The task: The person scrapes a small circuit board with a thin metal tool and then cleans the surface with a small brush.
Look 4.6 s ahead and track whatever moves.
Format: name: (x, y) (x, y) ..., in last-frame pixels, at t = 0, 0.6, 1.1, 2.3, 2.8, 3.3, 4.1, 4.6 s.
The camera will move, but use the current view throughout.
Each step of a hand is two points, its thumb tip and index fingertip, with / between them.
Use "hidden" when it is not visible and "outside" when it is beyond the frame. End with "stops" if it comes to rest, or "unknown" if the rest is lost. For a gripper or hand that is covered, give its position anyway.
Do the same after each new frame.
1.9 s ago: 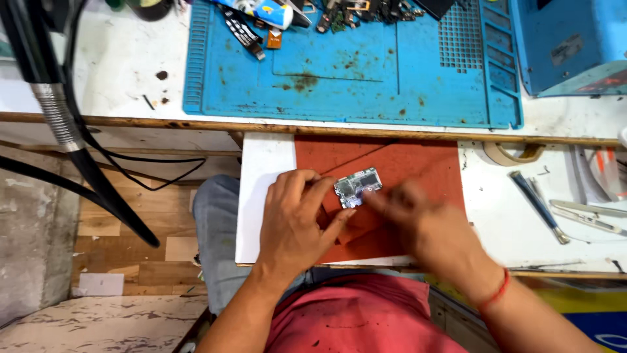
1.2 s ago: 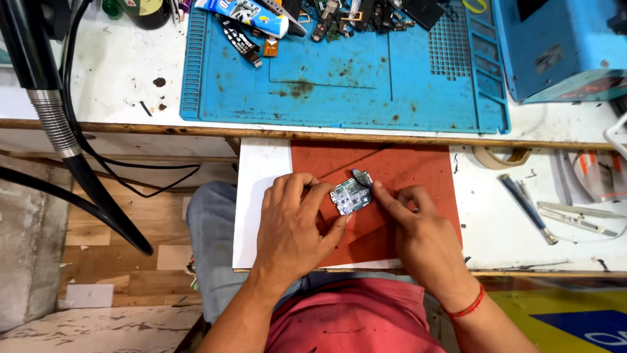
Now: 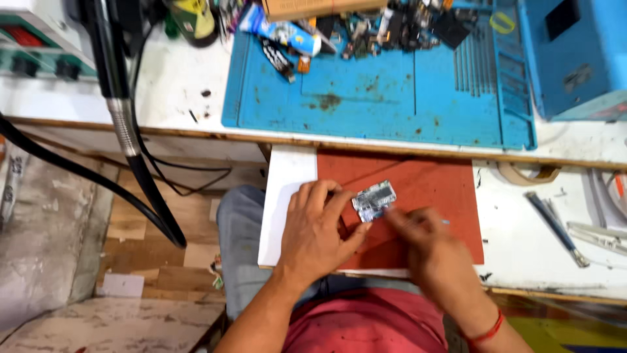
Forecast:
purple toothbrush: (394, 216) (400, 198) (393, 213) (398, 205) (378, 201) (407, 203) (383, 225) (390, 217)
right hand: (414, 244)/(391, 212) (408, 237)/(390, 201) (416, 236)/(386, 205) (418, 232)/(395, 202) (404, 230)/(381, 204) (420, 222)/(402, 195) (410, 253)/(381, 223) (419, 248)/(388, 217)

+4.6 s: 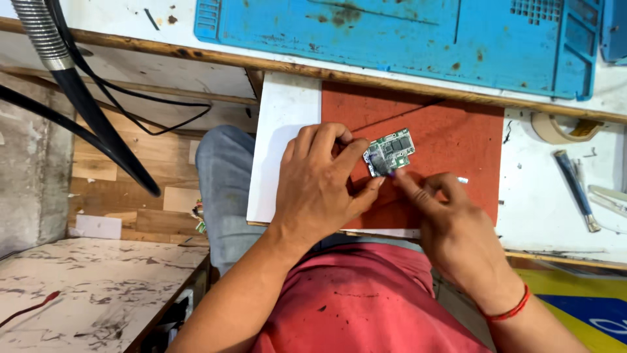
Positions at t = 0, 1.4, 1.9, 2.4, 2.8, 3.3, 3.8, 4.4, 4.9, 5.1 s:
purple toothbrush: (402, 178) (425, 148) (422, 158) (395, 159) (377, 141) (407, 172) (397, 173) (404, 170) (393, 172) (389, 171)
small green circuit board: (389, 153) (388, 158) (390, 148) (384, 140) (382, 136) (386, 139) (386, 148) (383, 148) stops
left hand: (376, 182)/(363, 146) (378, 186)/(363, 152) (374, 180)/(366, 159) (369, 185)/(366, 167) (369, 182)/(366, 166) (370, 183)/(369, 165) (377, 183)/(363, 142) (373, 180)/(355, 143) stops
right hand: (431, 216)/(400, 178) (448, 184)/(423, 138) (442, 191)/(422, 149) (417, 187)/(393, 150) (406, 180)/(381, 139) (428, 206)/(399, 164) (418, 202)/(389, 166) (427, 196)/(396, 161) (422, 201)/(385, 162) (414, 201)/(382, 163)

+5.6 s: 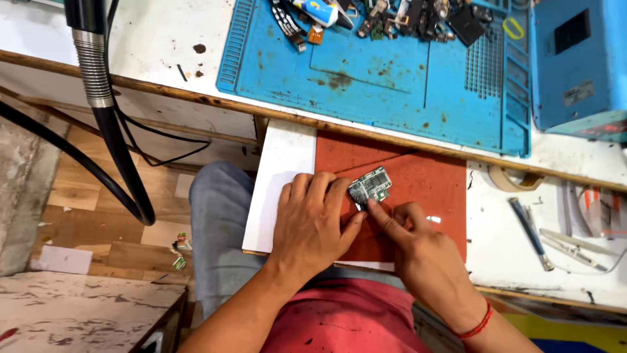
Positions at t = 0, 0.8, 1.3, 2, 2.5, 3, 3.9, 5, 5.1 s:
purple toothbrush: (377, 210) (376, 216) (381, 209) (374, 217) (410, 198) (403, 188) (383, 207) (399, 219) (395, 227)
small green circuit board: (369, 188) (368, 190) (372, 193) (372, 191) (372, 199) (378, 197) (375, 197) (385, 206) (384, 207)
left hand: (361, 217)/(345, 183) (360, 222)/(345, 178) (365, 220)/(350, 185) (363, 220)/(350, 180) (360, 225)/(352, 193) (364, 218)/(364, 187) (359, 218)/(361, 184) (366, 228)/(368, 184) (367, 230)/(367, 184)
right hand: (402, 241)/(372, 203) (399, 247)/(370, 209) (408, 237)/(375, 201) (401, 249)/(370, 211) (431, 220)/(405, 193) (428, 207)/(390, 179) (413, 223)/(375, 201) (420, 243)/(399, 207) (412, 255)/(390, 215)

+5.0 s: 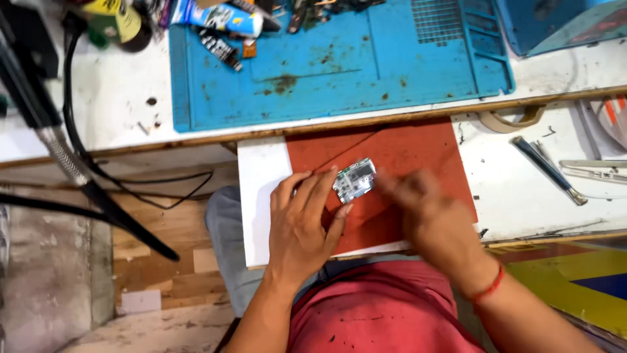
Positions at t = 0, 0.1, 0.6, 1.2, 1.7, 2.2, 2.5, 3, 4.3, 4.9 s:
purple toothbrush: (384, 185) (379, 195) (370, 193) (372, 193) (340, 202) (328, 204) (328, 199) (334, 207) (335, 198) (321, 195)
small green circuit board: (355, 180) (354, 182) (351, 179) (350, 178) (355, 174) (354, 175) (353, 172) (353, 169) (344, 166) (347, 168)
left hand: (347, 206)/(332, 165) (348, 208)/(331, 165) (347, 207)/(329, 168) (346, 207)/(328, 169) (358, 221)/(352, 215) (323, 222)/(330, 201) (325, 224)/(334, 202) (319, 223)/(327, 206) (315, 220)/(327, 195) (316, 225)/(329, 196)
right hand: (413, 202)/(380, 174) (405, 218)/(369, 186) (401, 219)/(365, 189) (400, 216)/(366, 190) (365, 238)/(362, 188) (378, 186)/(353, 153) (378, 181)/(354, 151) (377, 182)/(359, 149) (373, 174)/(356, 148) (374, 175)/(356, 150)

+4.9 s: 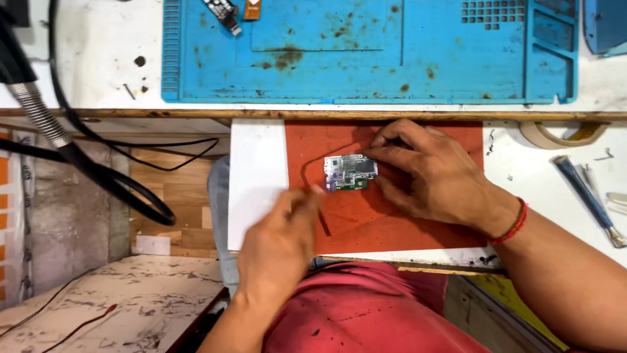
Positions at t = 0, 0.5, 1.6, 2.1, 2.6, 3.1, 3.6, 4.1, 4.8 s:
purple toothbrush: (317, 194) (326, 210) (306, 199) (309, 204) (303, 201) (328, 212) (361, 227) (408, 197) (375, 195)
small green circuit board: (350, 172) (348, 173) (345, 178) (343, 179) (341, 181) (343, 179) (328, 183) (329, 186) (329, 195)
left hand: (306, 226)/(326, 197) (306, 230)/(320, 205) (302, 224)/(313, 205) (303, 229)/(313, 207) (297, 231)/(308, 202) (308, 231)/(315, 209) (350, 244)/(363, 241) (335, 206)/(313, 165) (336, 220)/(313, 186)
right hand: (381, 183)/(365, 152) (380, 184)/(365, 153) (378, 185)/(364, 159) (377, 183)/(364, 161) (375, 185)/(362, 163) (377, 183)/(364, 160) (361, 246)/(339, 219) (408, 230)/(403, 213) (393, 231)/(374, 198)

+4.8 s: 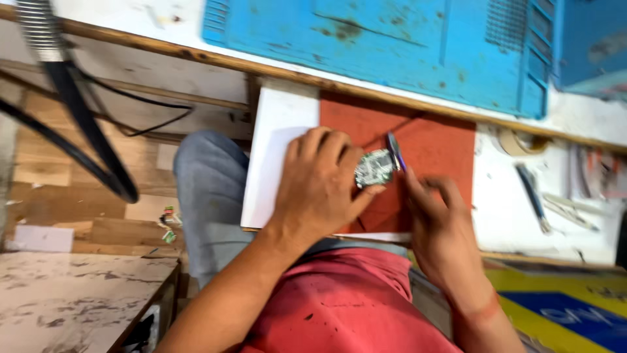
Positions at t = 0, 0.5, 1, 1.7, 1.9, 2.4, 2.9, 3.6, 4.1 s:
purple toothbrush: (406, 174) (406, 187) (402, 184) (378, 185) (402, 162) (393, 162) (380, 167) (400, 187) (400, 181)
small green circuit board: (374, 168) (384, 170) (384, 168) (364, 161) (361, 161) (370, 154) (365, 158) (381, 168) (382, 164)
left hand: (378, 192)/(358, 159) (382, 205)/(372, 155) (377, 193)/(361, 153) (350, 172)/(344, 142) (350, 176)/(344, 141) (371, 194)/(353, 135) (360, 182)/(347, 143) (371, 191)/(358, 152) (372, 186)/(360, 150)
right hand: (418, 206)/(407, 175) (410, 221)/(406, 185) (421, 213)/(402, 179) (398, 203)/(379, 179) (418, 184)/(403, 157) (404, 186)/(395, 159) (396, 195)/(384, 161) (412, 220)/(399, 175) (414, 220)/(402, 170)

